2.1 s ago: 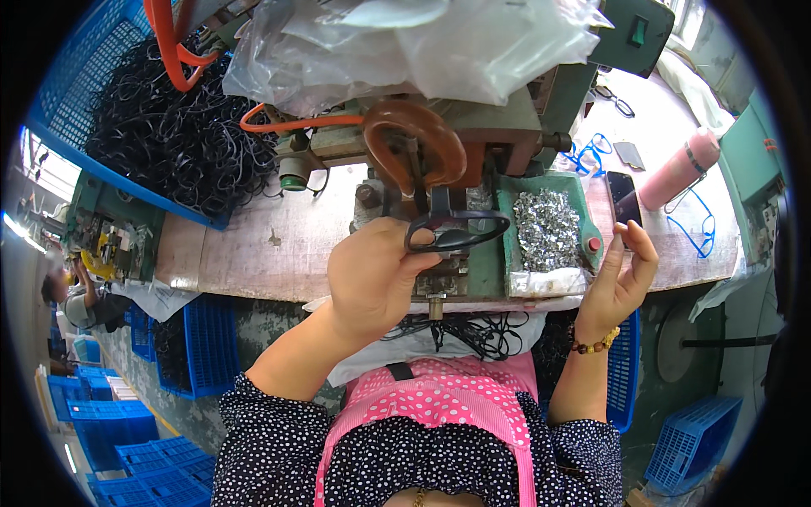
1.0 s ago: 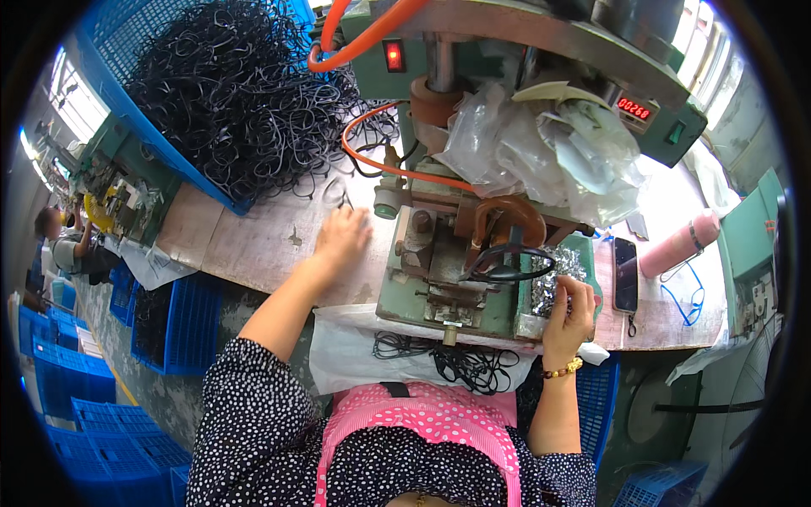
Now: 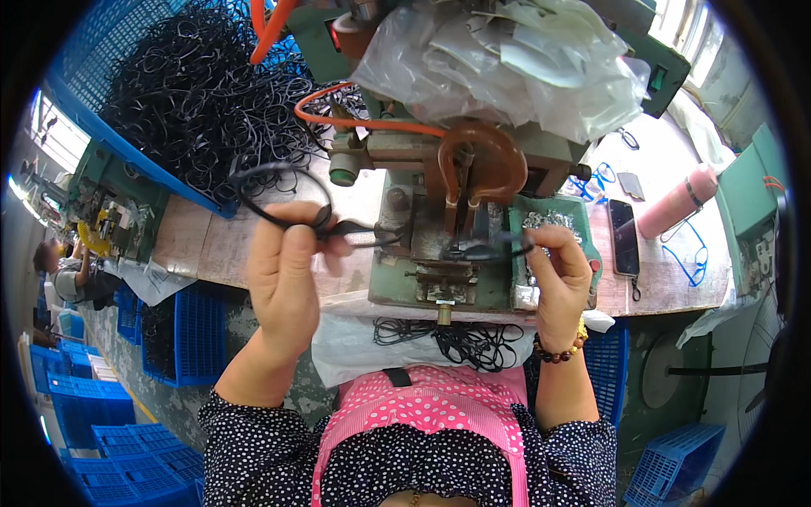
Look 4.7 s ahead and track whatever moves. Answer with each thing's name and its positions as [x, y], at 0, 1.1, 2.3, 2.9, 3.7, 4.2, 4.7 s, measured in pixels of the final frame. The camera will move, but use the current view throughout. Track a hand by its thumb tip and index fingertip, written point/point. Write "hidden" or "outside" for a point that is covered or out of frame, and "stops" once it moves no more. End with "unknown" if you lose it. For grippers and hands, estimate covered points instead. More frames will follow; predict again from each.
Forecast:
black eyeglass frame: [317, 218] [472, 224] [504, 239] [504, 239] hidden hidden hidden
black eyeglass frame: hidden hidden hidden hidden [266, 224] [266, 224] [331, 246]
left hand: [301, 227]/[327, 221] [442, 250]/[446, 236] [306, 178]/[289, 160] [266, 182]/[266, 182] [249, 164]/[253, 162] [275, 240]/[262, 229] [314, 248]/[327, 236]
right hand: [528, 251]/[529, 239] [529, 242]/[540, 211] [540, 261]/[542, 257] [547, 258]/[549, 255] [560, 258]/[557, 250] stops

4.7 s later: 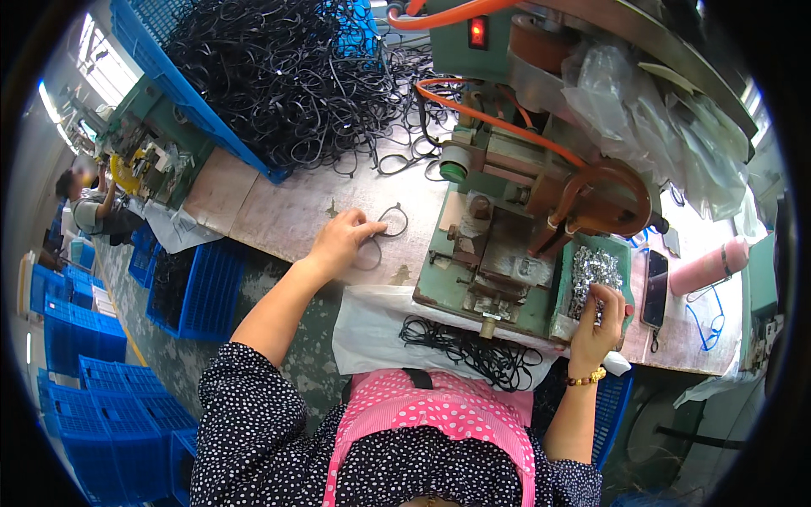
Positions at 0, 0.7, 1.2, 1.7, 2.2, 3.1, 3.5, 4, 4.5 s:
black eyeglass frame: [381, 234] [404, 203] [516, 253] [564, 260] [570, 265] [570, 264] [570, 264] hidden hidden
black eyeglass frame: hidden hidden hidden hidden [418, 166] [391, 211] [405, 198] [427, 165] [449, 208]
left hand: [360, 233]/[377, 224] [384, 211]/[390, 197] [476, 264]/[489, 248] [517, 274]/[523, 256] [520, 278]/[525, 257] [390, 238]/[389, 226] [398, 224]/[420, 198] [416, 180]/[431, 164] [458, 233]/[474, 214]
right hand: [594, 295]/[595, 289] [550, 275]/[558, 258] [527, 266]/[555, 225] [630, 294]/[642, 280] [579, 295]/[583, 290] [590, 294]/[591, 288] [586, 293]/[590, 284] [537, 272]/[551, 254] [529, 266]/[557, 229]

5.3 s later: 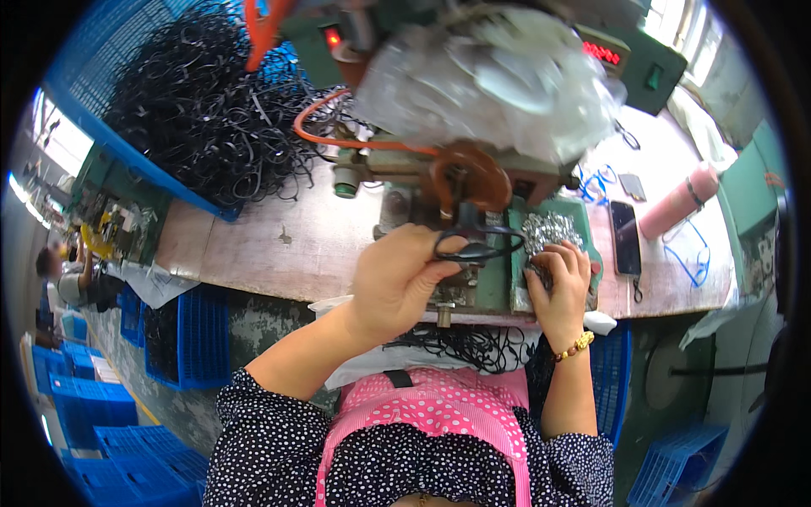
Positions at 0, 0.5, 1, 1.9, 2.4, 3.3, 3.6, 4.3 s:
black eyeglass frame: [479, 243] [507, 233] [507, 233] [483, 317] hidden hidden hidden hidden
black eyeglass frame: hidden hidden [345, 223] [390, 232] [323, 182] [469, 246] [494, 237] [493, 245]
left hand: [454, 269]/[455, 244] [369, 194]/[370, 178] [336, 235]/[331, 240] [371, 248]/[389, 227] [330, 211]/[342, 193] [451, 270]/[448, 248] [435, 260]/[436, 239] [307, 144]/[311, 140]
right hand: [540, 271]/[544, 260] [549, 255]/[553, 252] [551, 258]/[548, 253] [522, 246]/[528, 232] [453, 246]/[480, 197] [557, 284]/[570, 263] [543, 258]/[547, 254] [556, 257]/[559, 254]

